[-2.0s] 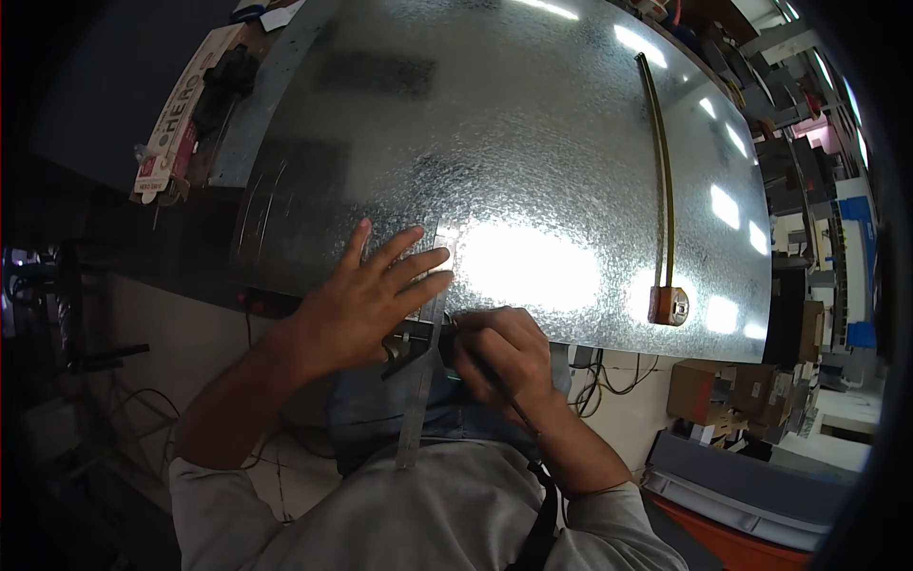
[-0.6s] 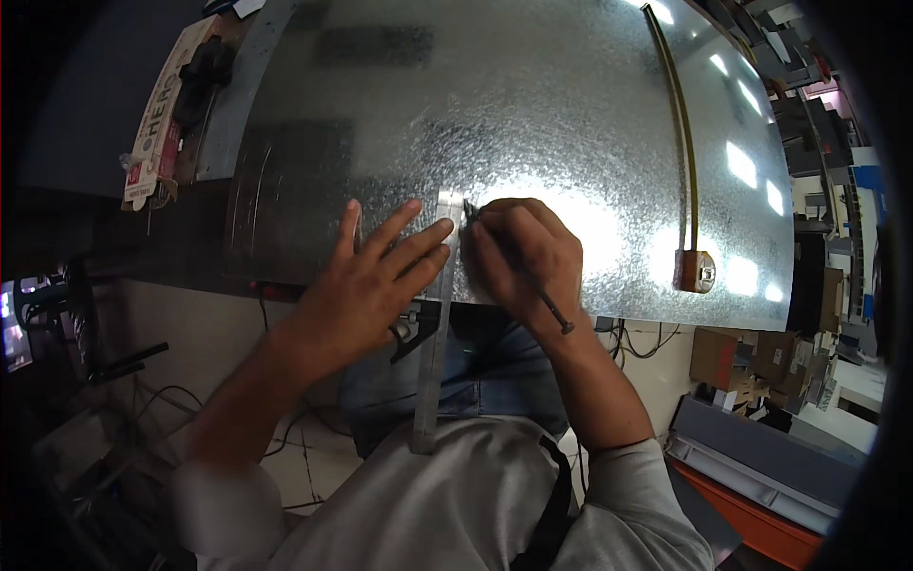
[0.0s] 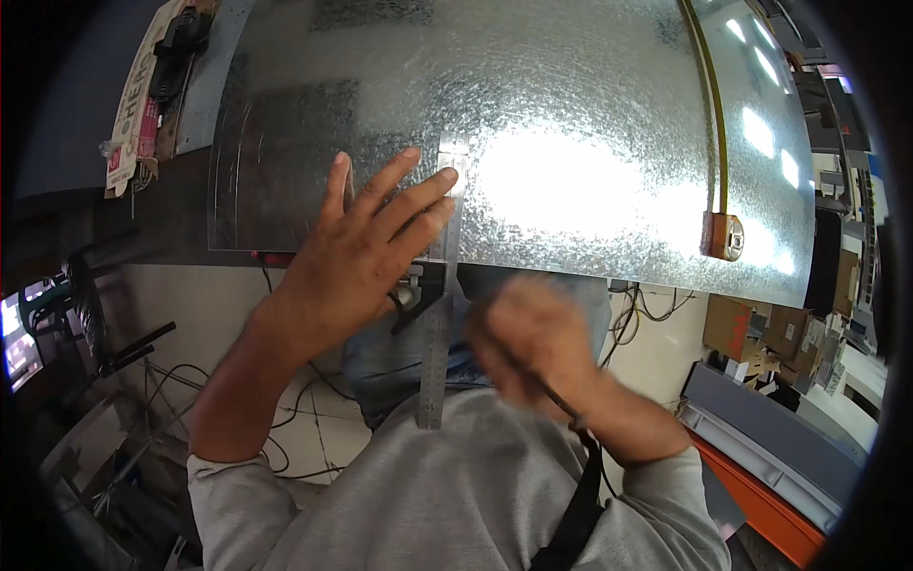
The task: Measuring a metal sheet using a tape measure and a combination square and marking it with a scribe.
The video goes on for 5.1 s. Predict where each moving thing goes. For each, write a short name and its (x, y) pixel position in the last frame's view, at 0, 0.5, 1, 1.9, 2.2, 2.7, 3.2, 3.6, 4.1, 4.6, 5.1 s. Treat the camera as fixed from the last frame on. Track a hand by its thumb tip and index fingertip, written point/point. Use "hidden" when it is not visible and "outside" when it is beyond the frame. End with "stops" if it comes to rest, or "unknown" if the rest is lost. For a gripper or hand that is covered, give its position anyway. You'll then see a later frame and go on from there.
large galvanized metal sheet: (506, 114) (506, 114) (506, 114) (506, 114) (506, 114) (506, 114) (506, 114) (620, 32) (621, 33) (600, 30) (631, 15)
combination square: (432, 285) (488, 339) (500, 315) (530, 395) (415, 373) (478, 56) (584, 76) (765, 118) stops
thin metal scribe: (528, 374) (557, 205) (542, 206) (582, 374) (670, 315) (727, 304) (713, 318) (723, 295) (717, 292) (718, 301) (731, 277)
left hand: (390, 279)/(443, 203) (385, 283)/(445, 203) (386, 282)/(441, 205) (373, 279)/(436, 203) (306, 284)/(333, 230) (372, 62)/(379, 14) (453, 86)/(451, 28) (467, 258)/(459, 190) (483, 218)/(446, 149) (444, 160)/(407, 95) (455, 37)/outside
right hand: (478, 337)/(479, 331) (511, 172)/(518, 164) (508, 166)/(529, 185) (542, 360)/(557, 336) (644, 332)/(650, 313) (715, 283)/(725, 279) (728, 309)/(702, 302) (723, 266)/(710, 268) (728, 257)/(713, 259) (731, 268)/(721, 267) (745, 248)/(733, 248)

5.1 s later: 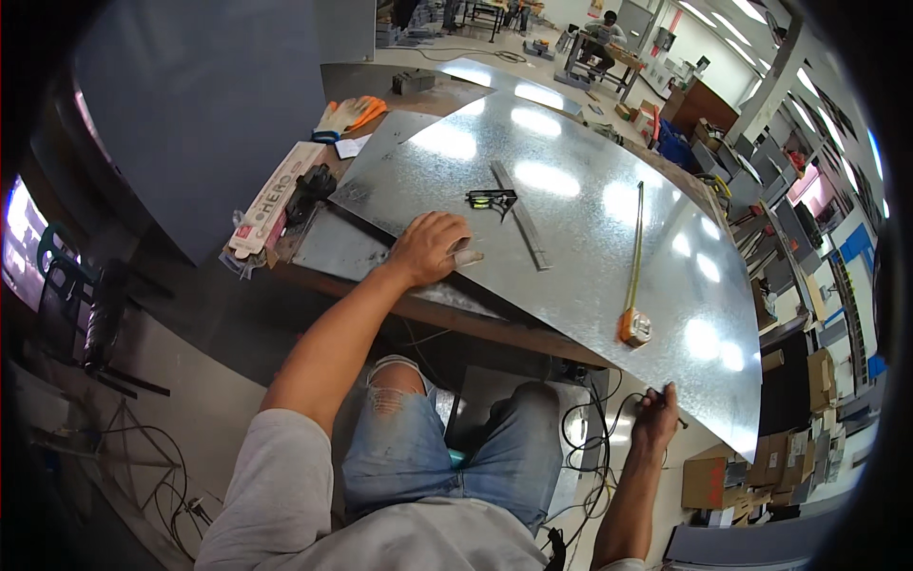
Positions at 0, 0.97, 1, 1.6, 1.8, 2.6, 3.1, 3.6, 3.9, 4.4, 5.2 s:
large galvanized metal sheet: (585, 236) (605, 288) (601, 287) (571, 301) (571, 314) (588, 288) stops
combination square: (501, 200) (501, 200) (501, 200) (468, 168) (456, 161) (483, 219) (527, 248) stops
orange tape measure with yellow blade: (635, 328) (635, 328) (635, 328) (635, 328) (635, 328) (635, 328) (635, 346) (615, 319) (626, 345) (681, 429) (636, 411)
thin metal scribe: (665, 408) (577, 401) (575, 403) (621, 459) (574, 450) (559, 480) (603, 474) (594, 465) (656, 485) (669, 536) (657, 527)
left hand: (471, 257)/(466, 232) (510, 254)/(513, 218) (506, 251)/(509, 215) (462, 175)/(461, 151) (453, 167)/(449, 147) (476, 222)/(471, 197) (533, 254)/(527, 234) (563, 321)/(564, 290) (568, 354)/(580, 329) (612, 421)/(623, 403) (659, 483)/(665, 478)
right hand: (672, 382)/(663, 386) (582, 373)/(558, 376) (579, 372)/(556, 374) (612, 427)/(592, 427) (571, 417)/(543, 420) (547, 468)/(541, 470) (585, 476)/(582, 475) (569, 462)/(572, 459) (653, 464)/(654, 459) (686, 520)/(665, 516) (666, 504)/(660, 500)

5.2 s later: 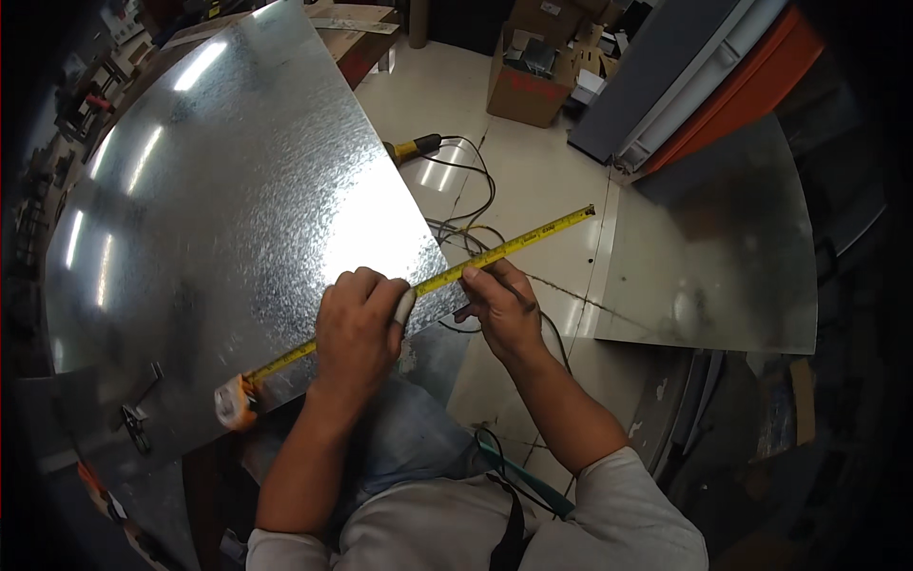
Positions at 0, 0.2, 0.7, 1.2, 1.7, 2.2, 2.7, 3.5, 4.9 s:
orange tape measure with yellow blade: (238, 401) (253, 408) (262, 400) (276, 403) (281, 400) (278, 404) stops
thin metal scribe: (506, 288) (508, 286) (493, 288) (489, 290) (491, 293) (488, 295) (547, 353) (512, 362) (500, 350)
left hand: (408, 302)/(403, 287) (401, 311)/(397, 300) (382, 325)/(377, 310) (384, 330)/(384, 313) stops
right hand: (468, 269)/(462, 267) (477, 271)/(468, 272) (464, 282)/(452, 285) (463, 282)/(447, 289) (463, 282)/(444, 289) (465, 283)/(445, 287) (522, 341)/(512, 322) (479, 346)/(476, 327) (467, 326)/(467, 310)

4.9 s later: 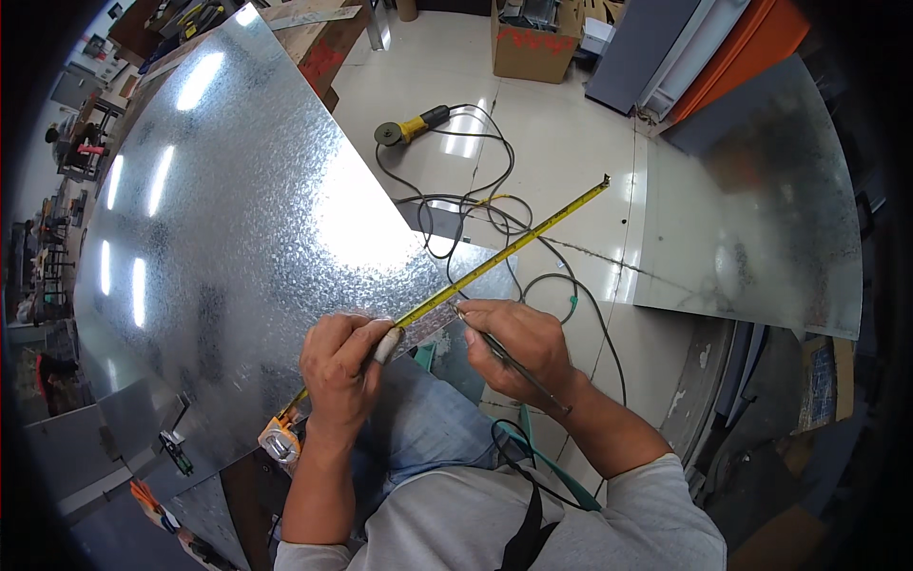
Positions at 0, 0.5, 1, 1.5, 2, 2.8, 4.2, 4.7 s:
orange tape measure with yellow blade: (280, 441) (279, 442) (279, 443) (279, 442) (279, 442) (278, 440) (267, 429) (274, 419)
thin metal scribe: (511, 360) (509, 360) (508, 363) (509, 362) (508, 363) (505, 362) (516, 340) (515, 301)
left hand: (390, 337)/(385, 324) (392, 338)/(387, 325) (391, 337)/(386, 324) (388, 337)/(384, 324) (388, 337)/(384, 324) (386, 335)/(383, 325) (328, 301)/(324, 297) (337, 296)/(332, 297)
right hand: (474, 334)/(470, 319) (473, 334)/(469, 319) (474, 334)/(468, 319) (474, 334)/(468, 320) (474, 334)/(468, 319) (471, 334)/(472, 324) (476, 322)/(470, 306) (475, 302)/(487, 295)

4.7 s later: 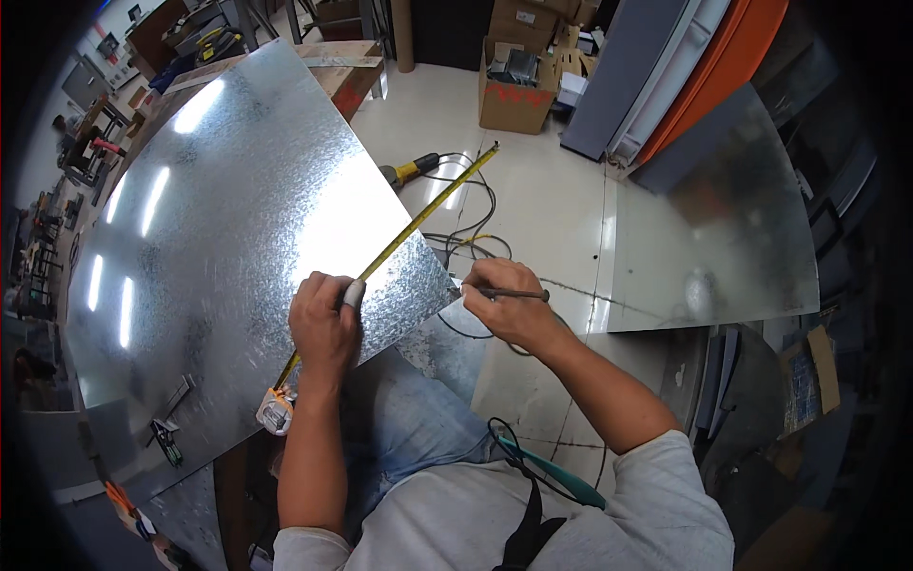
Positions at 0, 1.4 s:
orange tape measure with yellow blade: (275, 411) (229, 358)
thin metal scribe: (501, 293) (443, 452)
left hand: (355, 286)/(350, 288) (184, 426)/(157, 422)
right hand: (469, 293)/(478, 289) (413, 459)/(416, 448)

